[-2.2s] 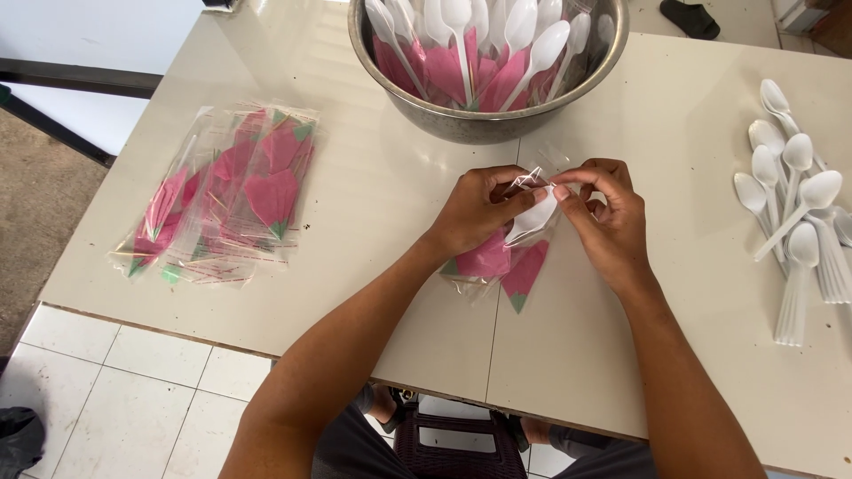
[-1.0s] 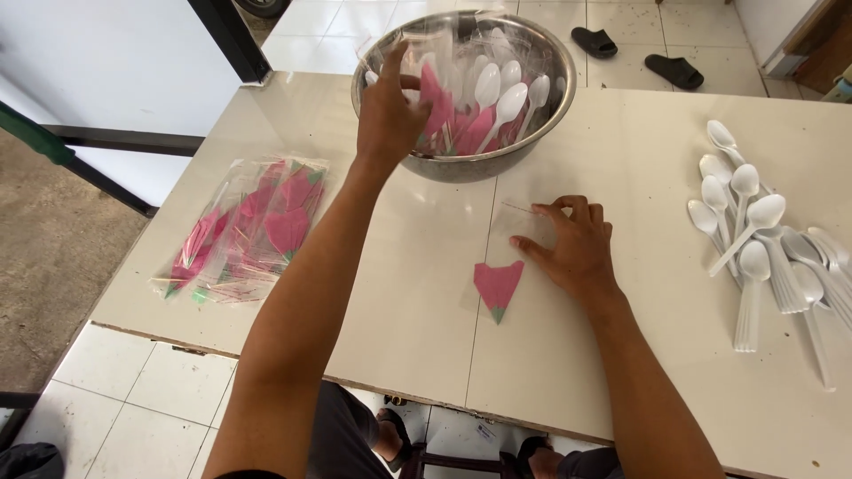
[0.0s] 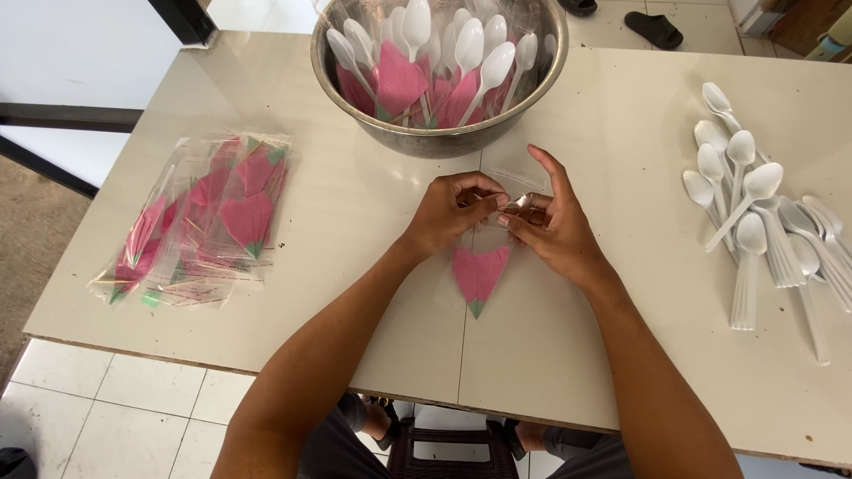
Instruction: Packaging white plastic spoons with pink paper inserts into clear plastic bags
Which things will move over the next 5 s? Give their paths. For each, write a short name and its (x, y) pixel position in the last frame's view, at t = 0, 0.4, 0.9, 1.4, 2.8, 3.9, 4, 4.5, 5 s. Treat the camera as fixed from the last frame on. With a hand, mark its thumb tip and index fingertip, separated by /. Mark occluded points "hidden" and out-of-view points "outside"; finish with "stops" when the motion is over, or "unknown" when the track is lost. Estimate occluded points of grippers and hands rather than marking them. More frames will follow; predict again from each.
clear bag with pink paper insert: (487, 243) (484, 238) (476, 249) (479, 224) (471, 169) (484, 167) stops
white plastic spoon: (743, 206) (743, 206) (743, 206) (743, 206) (743, 206) (743, 206) (747, 199) (722, 147) (622, 179)
left hand: (501, 200)/(505, 195) (498, 205)/(496, 196) (500, 218)/(498, 204) (481, 212)/(490, 199) (450, 151)/(469, 154) (442, 148)/(453, 158) (443, 149)/(453, 159) stops
right hand: (505, 222)/(533, 148) (523, 189)/(535, 171) (504, 204)/(505, 201) (527, 191)/(528, 189) (503, 205)/(495, 199) (738, 201)/(751, 180) (742, 216)/(752, 208) (715, 164)/(724, 158) (624, 149)/(617, 146)

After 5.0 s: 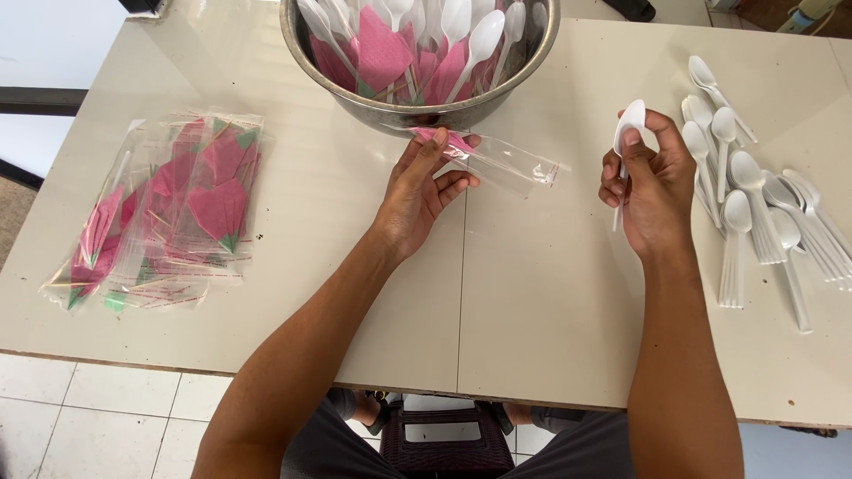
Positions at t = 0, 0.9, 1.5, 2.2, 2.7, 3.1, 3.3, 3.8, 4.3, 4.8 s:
clear bag with pink paper insert: (485, 153) (479, 149) (482, 146) (480, 147) (482, 148) (484, 148) (483, 149) (481, 151) (509, 136) (513, 160)
white plastic spoon: (624, 157) (599, 149) (511, 160) (491, 167) (483, 162) (486, 162) (482, 160) (468, 158) (503, 147) (508, 169)
left hand: (443, 133)/(451, 143) (434, 128)/(445, 143) (432, 126)/(443, 135) (430, 124)/(441, 133) (431, 126)/(442, 133) (434, 126)/(447, 133) (435, 127)/(448, 134) (449, 134)/(460, 134) (456, 150)/(456, 141) (467, 161)/(482, 150)
right hand: (628, 125)/(619, 122) (646, 136)/(659, 135) (566, 166)/(571, 145) (561, 178)/(559, 154) (550, 191)/(548, 158) (551, 175)/(553, 157) (546, 177)/(553, 167) (534, 171)/(534, 161) (582, 150)/(579, 145) (580, 162)/(573, 163)

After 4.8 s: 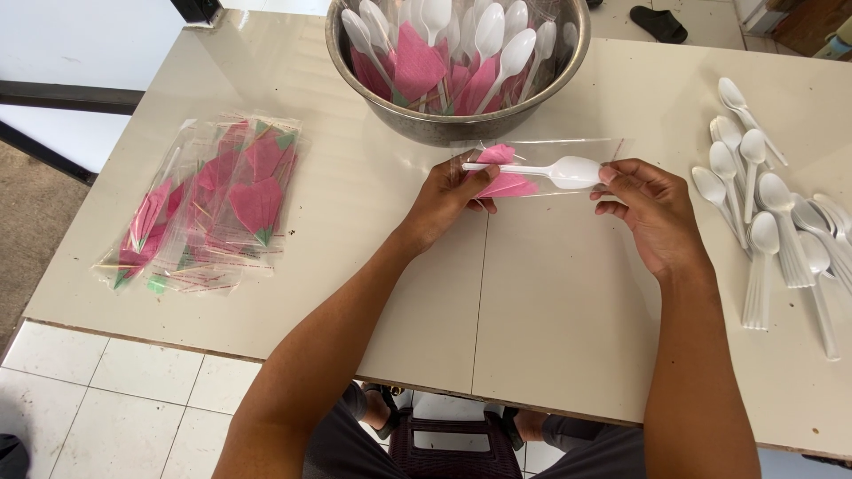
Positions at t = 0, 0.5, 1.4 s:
clear bag with pink paper insert: (539, 169) (544, 190) (581, 168)
white plastic spoon: (538, 170) (541, 194) (573, 174)
left hand: (494, 168)/(509, 159) (509, 194)/(519, 194) (532, 210)/(533, 195)
right hand: (605, 174)/(598, 175) (603, 184)/(598, 185) (584, 178)/(594, 178)

